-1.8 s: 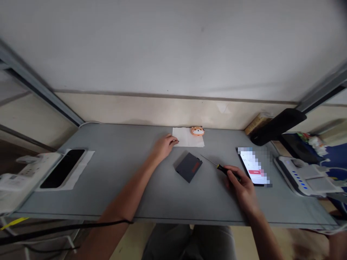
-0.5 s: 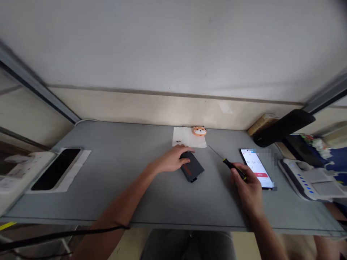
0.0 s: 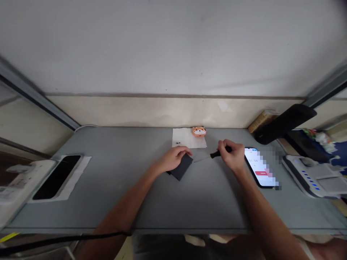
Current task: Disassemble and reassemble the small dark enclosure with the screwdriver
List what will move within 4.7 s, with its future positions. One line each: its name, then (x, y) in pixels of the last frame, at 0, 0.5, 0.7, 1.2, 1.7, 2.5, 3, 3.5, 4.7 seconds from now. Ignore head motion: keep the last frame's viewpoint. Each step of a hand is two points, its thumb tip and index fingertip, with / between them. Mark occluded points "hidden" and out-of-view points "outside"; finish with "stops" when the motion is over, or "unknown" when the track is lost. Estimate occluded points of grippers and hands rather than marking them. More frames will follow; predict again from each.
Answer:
black and yellow screwdriver: (218, 153) (216, 156) (216, 157) (218, 155) (221, 151) (218, 149) (228, 140) (223, 154) (227, 148)
dark enclosure cover with red lettering: (181, 166) (180, 169) (180, 169) (179, 170) (180, 170) (181, 171) (189, 163) (193, 162) (213, 158)
left hand: (186, 153)/(192, 158) (189, 159)/(191, 159) (188, 159)/(192, 159) (188, 158)/(192, 159) (185, 147)/(186, 150) (188, 164)/(189, 158) (185, 153)/(182, 156) (189, 172)/(197, 154) (188, 168)/(194, 153)
right hand: (219, 142)/(222, 154) (218, 146)/(219, 157) (218, 145)/(217, 157) (222, 143)/(220, 154) (225, 139)/(221, 150) (222, 135)/(216, 146) (230, 133)/(229, 137) (218, 147)/(220, 151) (221, 143)/(223, 147)

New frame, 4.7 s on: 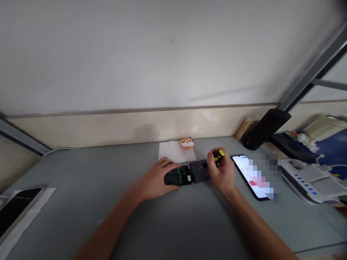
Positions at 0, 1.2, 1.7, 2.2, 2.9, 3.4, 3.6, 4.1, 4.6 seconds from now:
black and yellow screwdriver: (214, 159) (203, 164) (206, 162) (210, 155) (213, 155) (205, 155) (182, 148) (182, 155) (183, 154)
left hand: (177, 187)/(182, 168) (180, 185)/(183, 178) (180, 176)/(182, 176) (178, 171)/(180, 176) (181, 155)/(181, 157) (166, 167)/(168, 170) (167, 169)/(170, 170) (166, 171)/(170, 170) (166, 171)/(171, 171)
right hand: (207, 153)/(211, 157) (197, 161)/(199, 162) (204, 155)/(205, 159) (210, 143)/(211, 155) (216, 147)/(215, 153) (205, 145)/(205, 150) (179, 143)/(183, 146) (178, 149)/(182, 151) (178, 149)/(183, 151)

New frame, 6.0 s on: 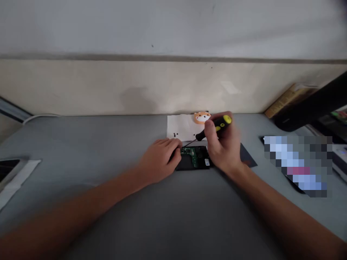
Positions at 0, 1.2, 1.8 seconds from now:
right hand: (206, 122)/(209, 125) (205, 123)/(208, 128) (214, 118)/(215, 124)

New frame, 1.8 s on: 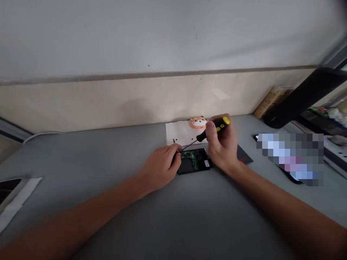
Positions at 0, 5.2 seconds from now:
left hand: (178, 154)/(182, 155) (204, 179)/(204, 172)

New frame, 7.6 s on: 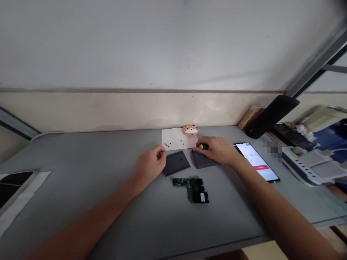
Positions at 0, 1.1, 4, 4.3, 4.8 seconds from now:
black and yellow screwdriver: (205, 147) (205, 144) outside (214, 162) (207, 199)
left hand: (161, 153)/(164, 156) (161, 148)/(167, 148) (166, 154)/(169, 158) (165, 153)/(168, 158) (164, 150)/(167, 154)
right hand: (193, 147)/(197, 150) (196, 143)/(197, 145) (234, 239)/(225, 233) (205, 158)/(204, 149) (195, 203)/(191, 190)

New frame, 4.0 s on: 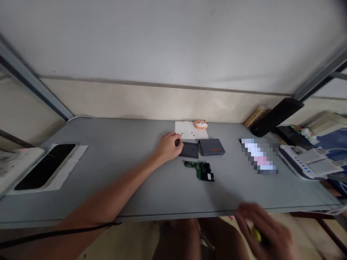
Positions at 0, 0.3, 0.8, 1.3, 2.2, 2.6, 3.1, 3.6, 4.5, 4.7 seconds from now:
black and yellow screwdriver: (260, 238) (220, 151) (213, 179) (206, 146) (199, 150) (223, 135) (217, 131) (213, 131) (217, 131) (215, 133)
green circuit board: (202, 170) (202, 170) (200, 171) (193, 142) (190, 147) (194, 148) stops
left hand: (179, 142)/(181, 145) (178, 141)/(180, 146) (177, 138)/(180, 142) (170, 141)/(174, 145) (171, 140)/(176, 142) (192, 156)/(195, 140) (190, 156)/(195, 141) (190, 155)/(195, 142) (187, 141)/(186, 145) (188, 143)/(188, 147)
right hand: (233, 205)/(226, 204) (213, 147)/(212, 140) (203, 180)/(200, 171) (196, 147)/(194, 143) (193, 155)/(190, 149) (213, 128)/(208, 129) (215, 121)/(213, 131) (210, 123)/(209, 132) (228, 115)/(215, 131) (226, 115)/(214, 132)

